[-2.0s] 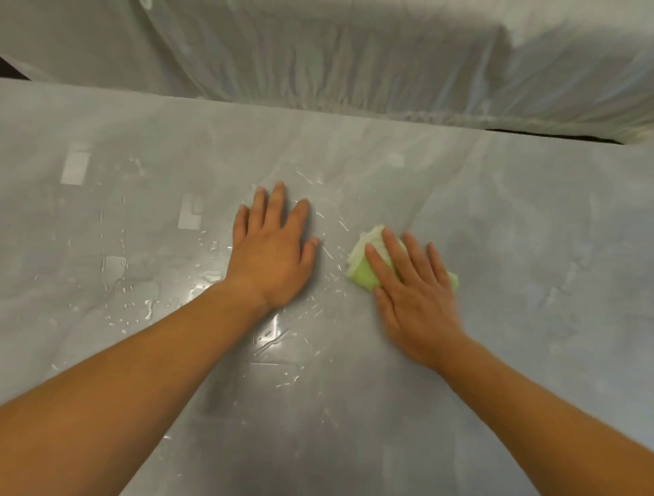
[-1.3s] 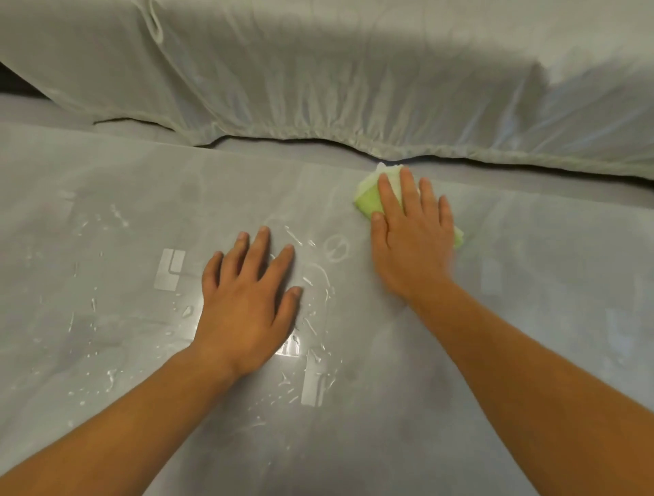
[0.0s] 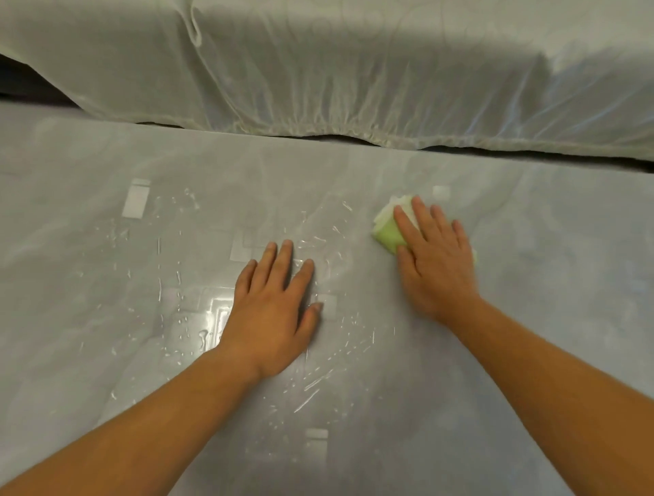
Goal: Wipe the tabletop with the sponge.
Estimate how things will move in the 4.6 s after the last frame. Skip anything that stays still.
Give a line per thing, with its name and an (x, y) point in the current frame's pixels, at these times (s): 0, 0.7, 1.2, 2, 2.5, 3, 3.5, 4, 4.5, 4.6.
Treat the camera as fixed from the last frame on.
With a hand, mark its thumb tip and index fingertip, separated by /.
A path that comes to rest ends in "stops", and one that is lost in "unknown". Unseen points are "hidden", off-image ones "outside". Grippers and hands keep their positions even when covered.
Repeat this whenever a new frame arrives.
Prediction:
green and white sponge cloth: (411, 231) (359, 392) (347, 455) (377, 474) outside outside outside (293, 427) (313, 348) (344, 281)
left hand: (316, 298)/(309, 255) (287, 410)/(287, 353) (270, 464)/(275, 405) outside/(252, 482) outside/(209, 486) outside/(205, 492) outside (215, 383)/(213, 330) (209, 342)/(212, 332) (213, 326)/(215, 314)
right hand: (403, 247)/(398, 210) (348, 422)/(342, 371) (335, 487)/(324, 434) outside/(371, 442) outside outside outside (289, 463)/(279, 411) (312, 376)/(298, 332) (334, 306)/(332, 264)

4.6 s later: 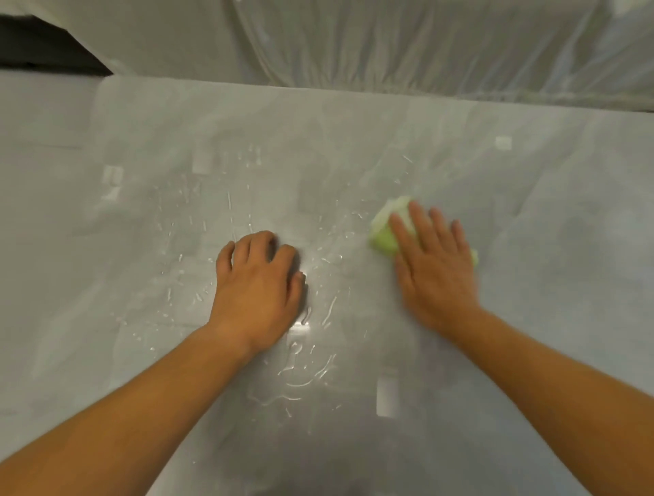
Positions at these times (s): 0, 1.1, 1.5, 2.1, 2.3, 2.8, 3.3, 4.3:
green and white sponge cloth: (410, 232) (388, 152) (352, 154) (385, 185) (361, 221) (345, 284) (321, 374) (287, 484)
left hand: (296, 272)/(290, 264) (306, 182)/(305, 154) (302, 185)/(302, 151) (289, 248)/(292, 222) (288, 251)/(291, 221) (266, 332)/(268, 292) (250, 378)/(250, 330) (200, 476)/(213, 420)
right hand: (401, 256)/(397, 217) (379, 175)/(379, 142) (345, 180)/(339, 145) (379, 210)/(373, 173) (350, 247)/(354, 206) (335, 312)/(336, 269) (316, 407)/(309, 360) outside/(276, 468)

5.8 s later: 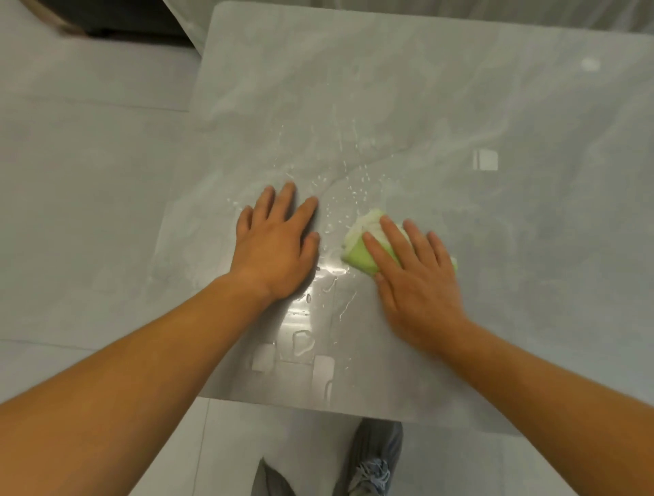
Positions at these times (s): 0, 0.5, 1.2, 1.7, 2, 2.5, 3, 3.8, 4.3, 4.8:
green and white sponge cloth: (384, 248) (405, 193) (402, 87) (384, 43) (372, 23) (363, 21) (363, 82) (373, 146) (378, 199) (353, 251)
left hand: (314, 230)/(313, 197) (319, 198)/(316, 193) (319, 96)/(316, 64) (318, 97)/(316, 62) (315, 90)/(313, 60) (301, 91)/(294, 73) (287, 114)/(289, 98) (283, 195)/(278, 161) (277, 254)/(269, 214) (265, 293)/(263, 255)
right hand: (382, 273)/(373, 234) (405, 218)/(394, 183) (391, 110)/(396, 81) (374, 61)/(378, 36) (364, 41)/(367, 15) (356, 36)/(359, 10) (355, 104)/(357, 73) (367, 167)/(366, 137) (368, 226)/(369, 189) (343, 282)/(345, 240)

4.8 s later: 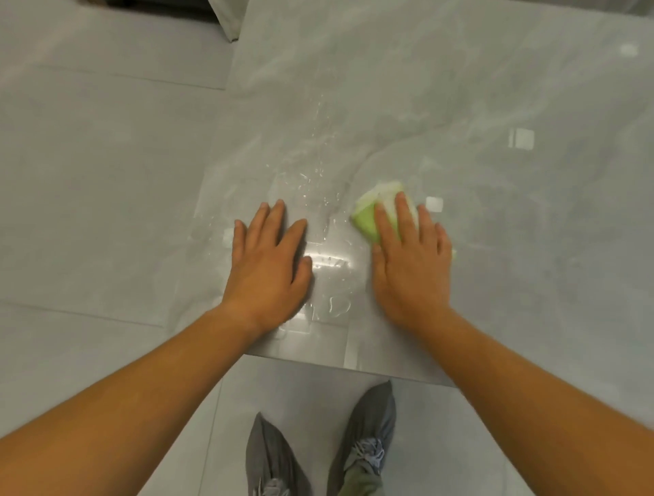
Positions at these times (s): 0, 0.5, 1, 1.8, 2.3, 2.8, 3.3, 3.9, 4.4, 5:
green and white sponge cloth: (390, 219) (368, 279) (341, 310) (343, 202) (341, 154) (351, 85) (359, 34) (328, 19) (311, 9) (323, 28)
left hand: (307, 254)/(303, 219) (293, 281)/(294, 245) (262, 283)/(278, 255) (245, 265)/(253, 232) (251, 199)/(257, 174) (276, 115)/(276, 82) (291, 64)/(283, 33) (291, 56)/(280, 24) (278, 52)/(260, 10) (268, 93)/(255, 62)
right hand: (380, 248)/(383, 209) (359, 309)/(359, 268) (331, 341)/(334, 297) (333, 224)/(339, 189) (332, 179)/(336, 145) (343, 106)/(346, 76) (347, 54)/(353, 26) (326, 43)/(319, 20) (313, 30)/(303, 6) (316, 54)/(317, 27)

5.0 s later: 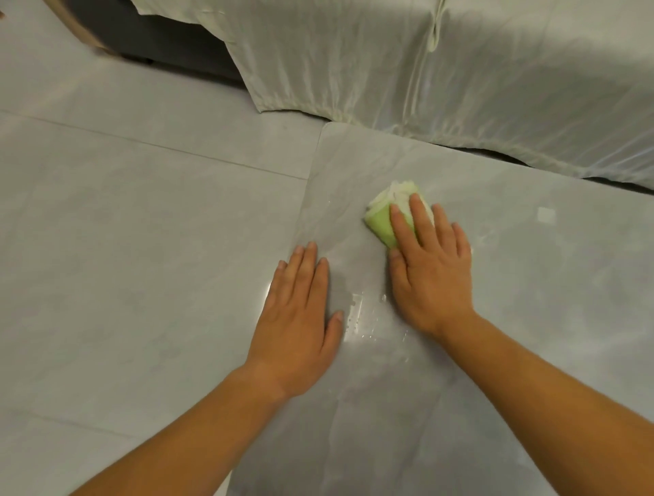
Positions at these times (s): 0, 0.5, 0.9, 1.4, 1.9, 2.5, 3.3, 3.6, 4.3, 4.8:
green and white sponge cloth: (405, 219) (355, 147) (348, 156) (352, 252) (391, 330) (345, 259) (328, 317) (349, 388) (400, 419) (305, 345)
left hand: (339, 307)/(322, 255) (338, 308)/(321, 254) (337, 309)/(321, 256) (335, 348)/(311, 292) (329, 355)/(309, 293) (317, 401)/(292, 340) (309, 466)/(290, 400) (306, 470)/(286, 402) outside/(273, 438) outside/(272, 437)
right hand: (395, 249)/(396, 211) (348, 168)/(344, 134) (339, 184)/(334, 149) (356, 286)/(339, 249) (398, 364)/(379, 323) (340, 287)/(334, 248) (335, 347)/(316, 309) (356, 425)/(336, 381) (387, 461)/(392, 405) (300, 380)/(295, 335)

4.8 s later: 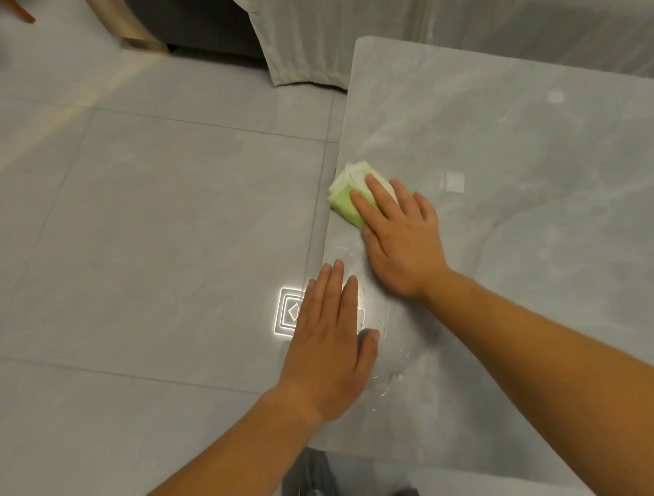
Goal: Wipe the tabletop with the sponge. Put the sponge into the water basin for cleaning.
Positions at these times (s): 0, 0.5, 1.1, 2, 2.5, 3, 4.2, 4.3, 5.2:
green and white sponge cloth: (368, 197) (365, 246) (456, 312) (367, 325) (405, 371) (463, 399) (417, 383) (471, 344) (453, 447)
left hand: (372, 326)/(349, 274) (372, 351)/(341, 300) (392, 374)/(356, 317) (358, 406)/(329, 349) (352, 418)/(326, 355) (352, 420)/(332, 356) (373, 266)/(348, 222) (375, 268)/(348, 224) (447, 428)/(423, 395)
right hand: (367, 226)/(356, 195) (374, 278)/(355, 245) (471, 346)/(446, 308) (379, 359)/(356, 324) (423, 407)/(394, 369) (472, 441)/(457, 392) (428, 421)/(407, 378) (471, 383)/(462, 339) (456, 467)/(475, 413)

